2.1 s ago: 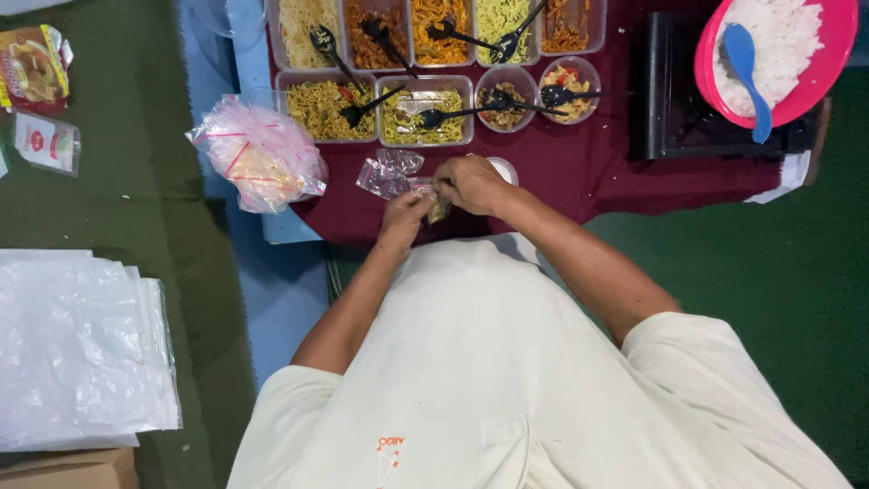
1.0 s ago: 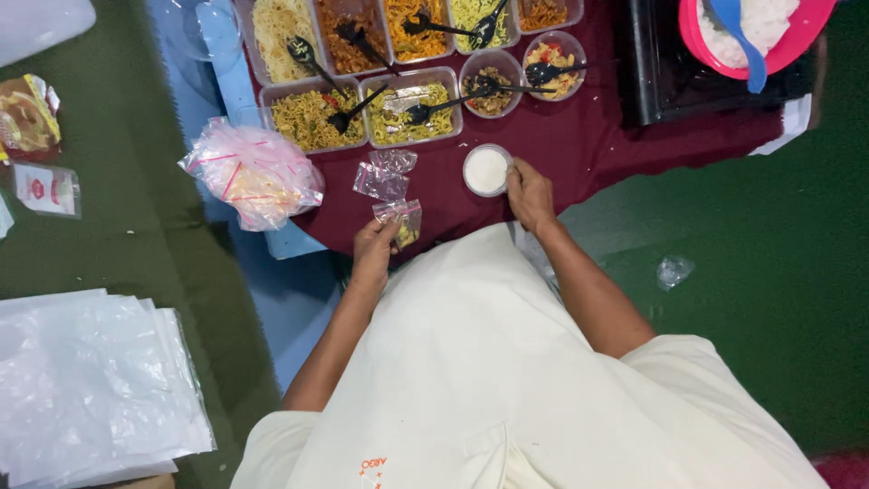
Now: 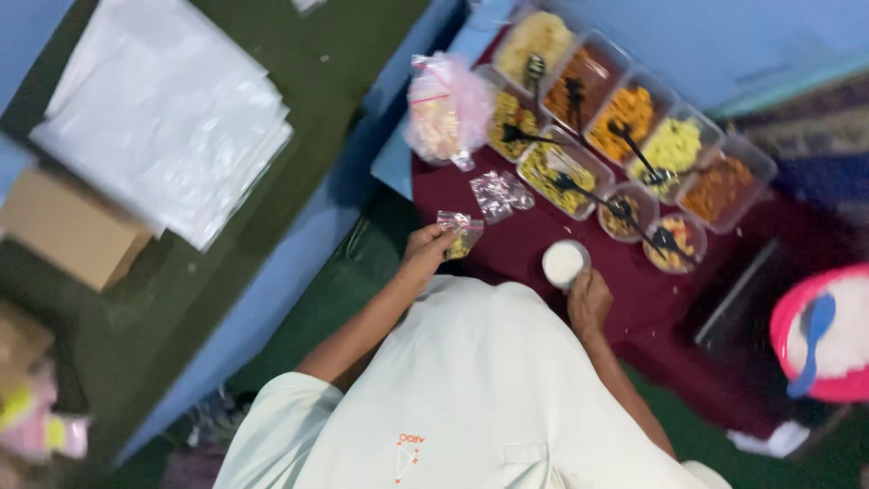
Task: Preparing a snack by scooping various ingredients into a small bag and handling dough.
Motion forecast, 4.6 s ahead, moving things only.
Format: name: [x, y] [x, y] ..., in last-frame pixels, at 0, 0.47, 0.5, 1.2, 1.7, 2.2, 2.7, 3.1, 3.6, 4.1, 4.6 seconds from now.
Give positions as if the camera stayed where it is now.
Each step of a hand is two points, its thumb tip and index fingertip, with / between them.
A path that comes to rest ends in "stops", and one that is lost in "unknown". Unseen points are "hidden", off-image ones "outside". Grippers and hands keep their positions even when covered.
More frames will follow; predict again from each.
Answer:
small zip bag of food: [460, 235] [395, 241] [382, 242] [197, 207] [210, 229] [177, 232] [128, 246] stops
clear plastic cup: [566, 264] [552, 251] [547, 251] [396, 219] [315, 199] [275, 196] [226, 187] [167, 197] [169, 186] [177, 177] [159, 194]
round portion of white rice: [563, 264] [549, 251] [544, 251] [392, 219] [311, 200] [272, 197] [223, 187] [164, 194] [166, 183] [175, 174] [157, 193]
left hand: [462, 229]/[462, 229] [386, 241]/[387, 241] [372, 243]/[374, 243] [153, 200]/[164, 206] [159, 225]/[168, 234] [140, 245]/[127, 241] [113, 251]/[111, 236] [105, 211]/[138, 187] [116, 188]/[158, 178] [99, 175]/[139, 169] [79, 193]/[122, 176]
right hand: [589, 271]/[583, 272] [577, 249]/[575, 247] [574, 248]/[571, 246] [412, 203]/[417, 202] [323, 180]/[338, 199] [287, 175]/[294, 185] [240, 163]/[246, 174] [198, 163]/[205, 163] [169, 161]/[171, 153] [192, 143]/[195, 155] [173, 142]/[159, 188]

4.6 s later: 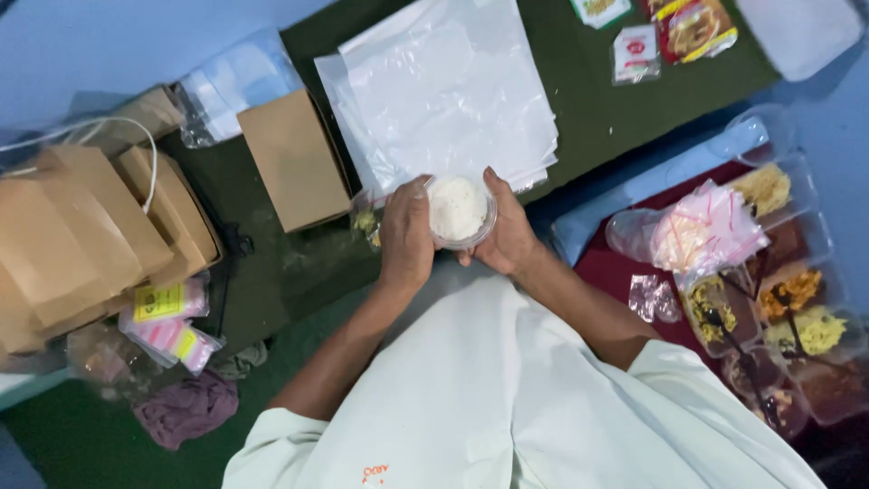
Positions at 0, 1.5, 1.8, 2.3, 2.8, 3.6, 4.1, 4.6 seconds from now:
clear plastic cup: [459, 212] [513, 121] [512, 113] [597, 78] [516, 95] [443, 122] stops
round portion of white rice: [458, 209] [514, 119] [513, 110] [596, 79] [518, 94] [434, 124] stops
left hand: [415, 191]/[432, 179] [435, 175]/[403, 151] [452, 188]/[427, 161] [431, 189]/[407, 165] [435, 200]/[417, 175] [433, 199]/[416, 175] stops
right hand: [489, 168]/[437, 193] [549, 87]/[504, 106] [549, 78]/[501, 96] [649, 58]/[592, 60] [551, 61]/[509, 78] [428, 149]/[429, 92] [431, 145]/[428, 94] [429, 154]/[444, 86]

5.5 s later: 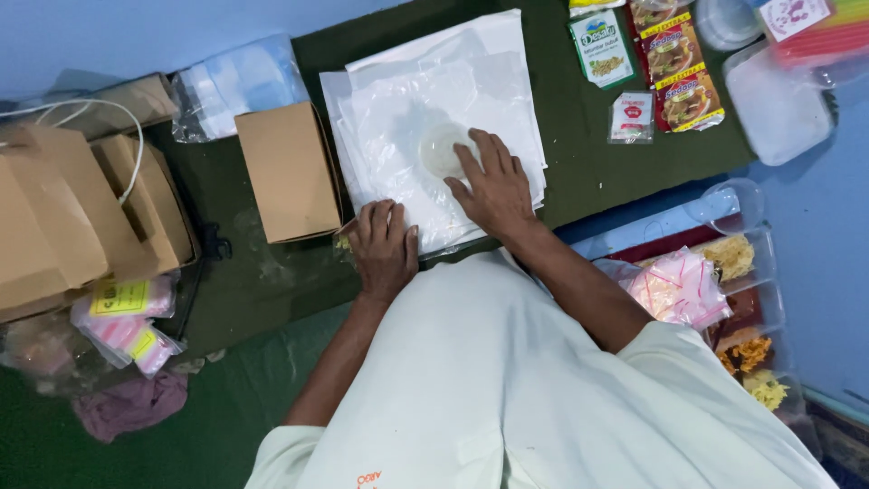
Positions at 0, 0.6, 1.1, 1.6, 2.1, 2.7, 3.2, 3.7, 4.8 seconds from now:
clear plastic cup: [447, 151] [445, 151] [444, 151] [445, 151] [455, 145] [511, 128] [562, 101] [572, 91] [592, 93]
right hand: [447, 175]/[458, 144] [439, 176]/[449, 146] [429, 174]/[452, 113] [431, 174]/[450, 114] [441, 163]/[483, 101] [559, 112]/[492, 117] [595, 73]/[561, 102] [615, 48]/[591, 111] [523, 183]/[545, 176]

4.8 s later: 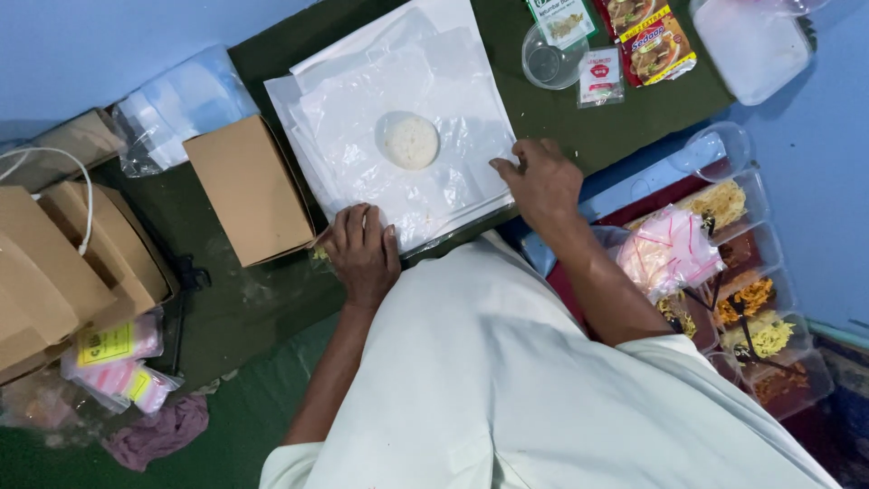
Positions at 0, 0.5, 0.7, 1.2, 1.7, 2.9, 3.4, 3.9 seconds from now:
left hand: [392, 226]/[377, 205] [394, 227]/[378, 208] [395, 228]/[380, 208] [416, 237]/[383, 209] [405, 221]/[393, 204] [386, 215]/[380, 214] [382, 205]/[370, 196] [362, 190]/[361, 189]
right hand: [497, 161]/[517, 150] [495, 164]/[503, 164] [488, 173]/[504, 153] [492, 166]/[490, 149] [496, 157]/[493, 142] [483, 173]/[479, 170] [488, 158]/[484, 155] [487, 143]/[484, 136]

